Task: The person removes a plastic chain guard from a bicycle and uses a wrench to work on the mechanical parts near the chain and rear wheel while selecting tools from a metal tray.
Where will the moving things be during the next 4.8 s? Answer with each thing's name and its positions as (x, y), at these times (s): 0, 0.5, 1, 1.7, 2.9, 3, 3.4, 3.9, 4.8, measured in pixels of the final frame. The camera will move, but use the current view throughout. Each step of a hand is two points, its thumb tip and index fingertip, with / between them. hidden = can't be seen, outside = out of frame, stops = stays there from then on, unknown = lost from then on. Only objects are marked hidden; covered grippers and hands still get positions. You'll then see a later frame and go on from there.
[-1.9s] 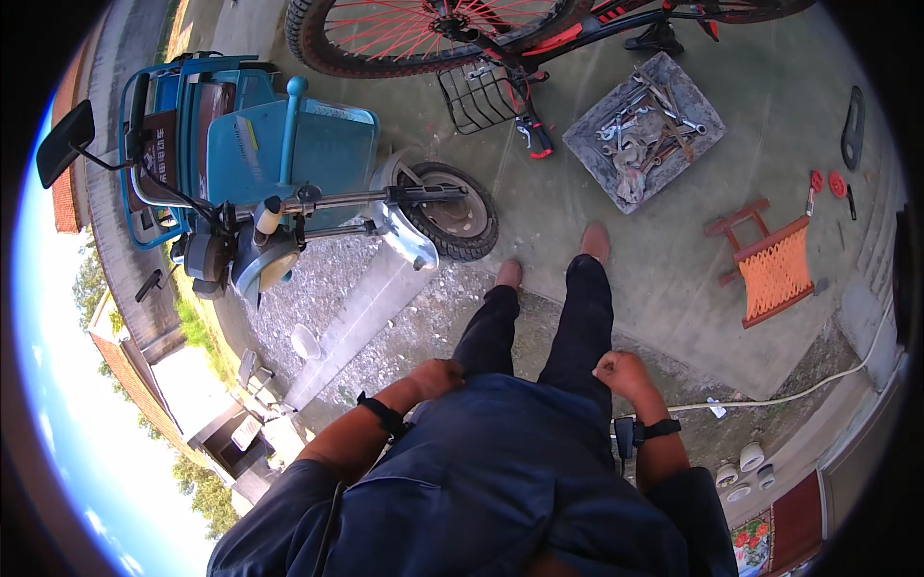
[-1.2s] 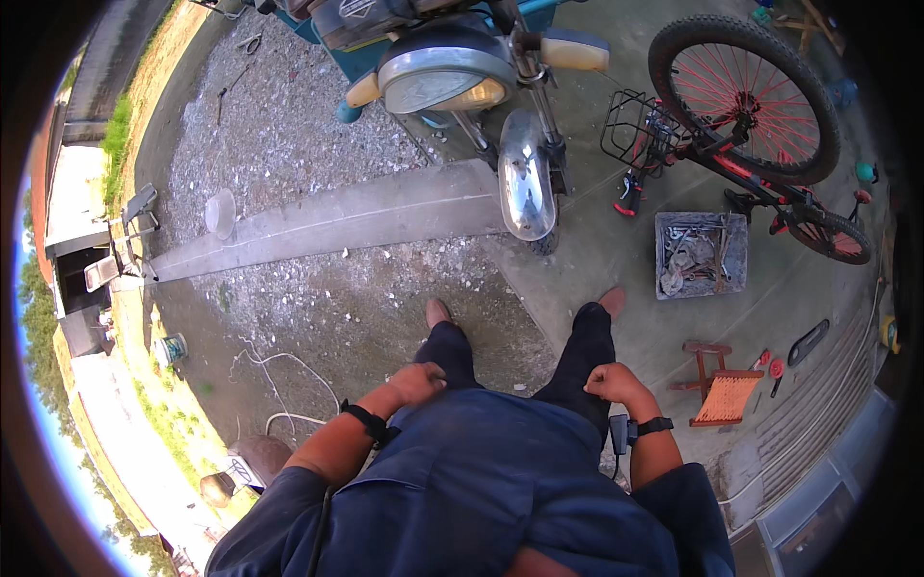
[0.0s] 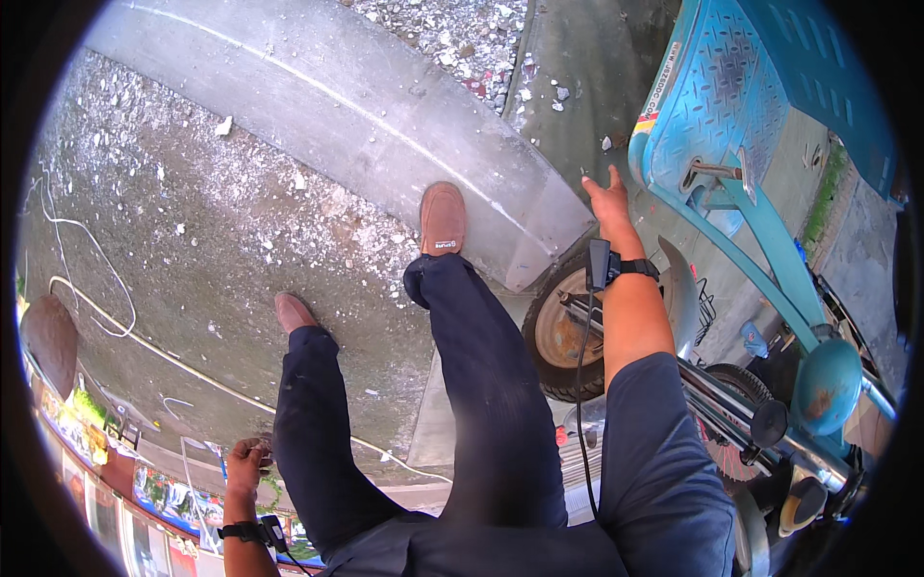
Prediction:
small wooden-handled paintbrush: hidden (625, 145) (619, 152) (414, 404) outside outside outside (555, 562) (628, 511)
left hand: (258, 448)/(261, 445) (255, 439)/(257, 435) (253, 436)/(255, 432) (241, 464)/(228, 435) outside outside outside (551, 563)/(554, 555) (629, 502)/(626, 497)
right hand: (582, 178)/(611, 165) (591, 149)/(616, 140) (593, 162)/(610, 156) (431, 434)/(423, 395) outside outside outside (506, 551)/(498, 546) (555, 527)/(550, 530)

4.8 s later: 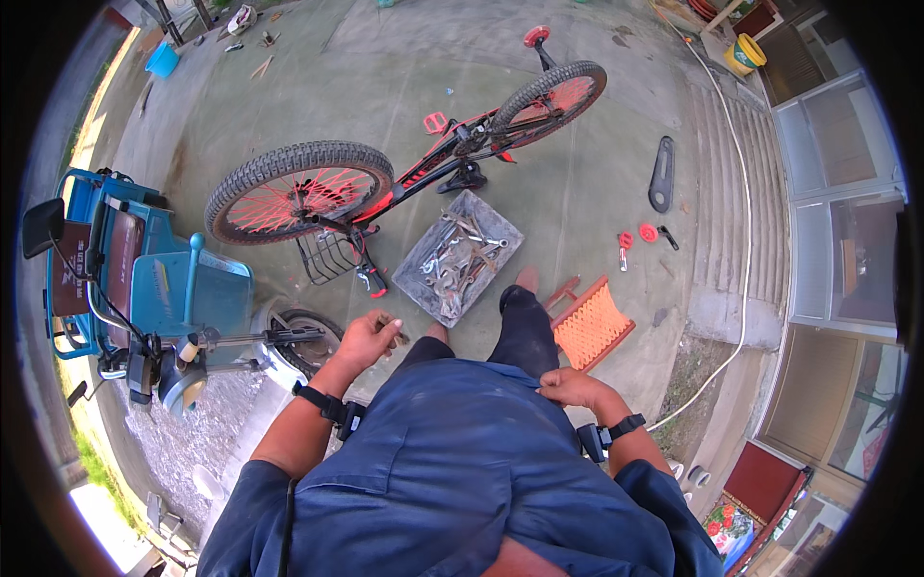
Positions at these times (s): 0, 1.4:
small wooden-handled paintbrush: (393, 335) (478, 258)
left hand: (398, 323)/(395, 327) (484, 264)/(479, 260)
right hand: (538, 392)/(549, 397) (592, 275)/(596, 280)

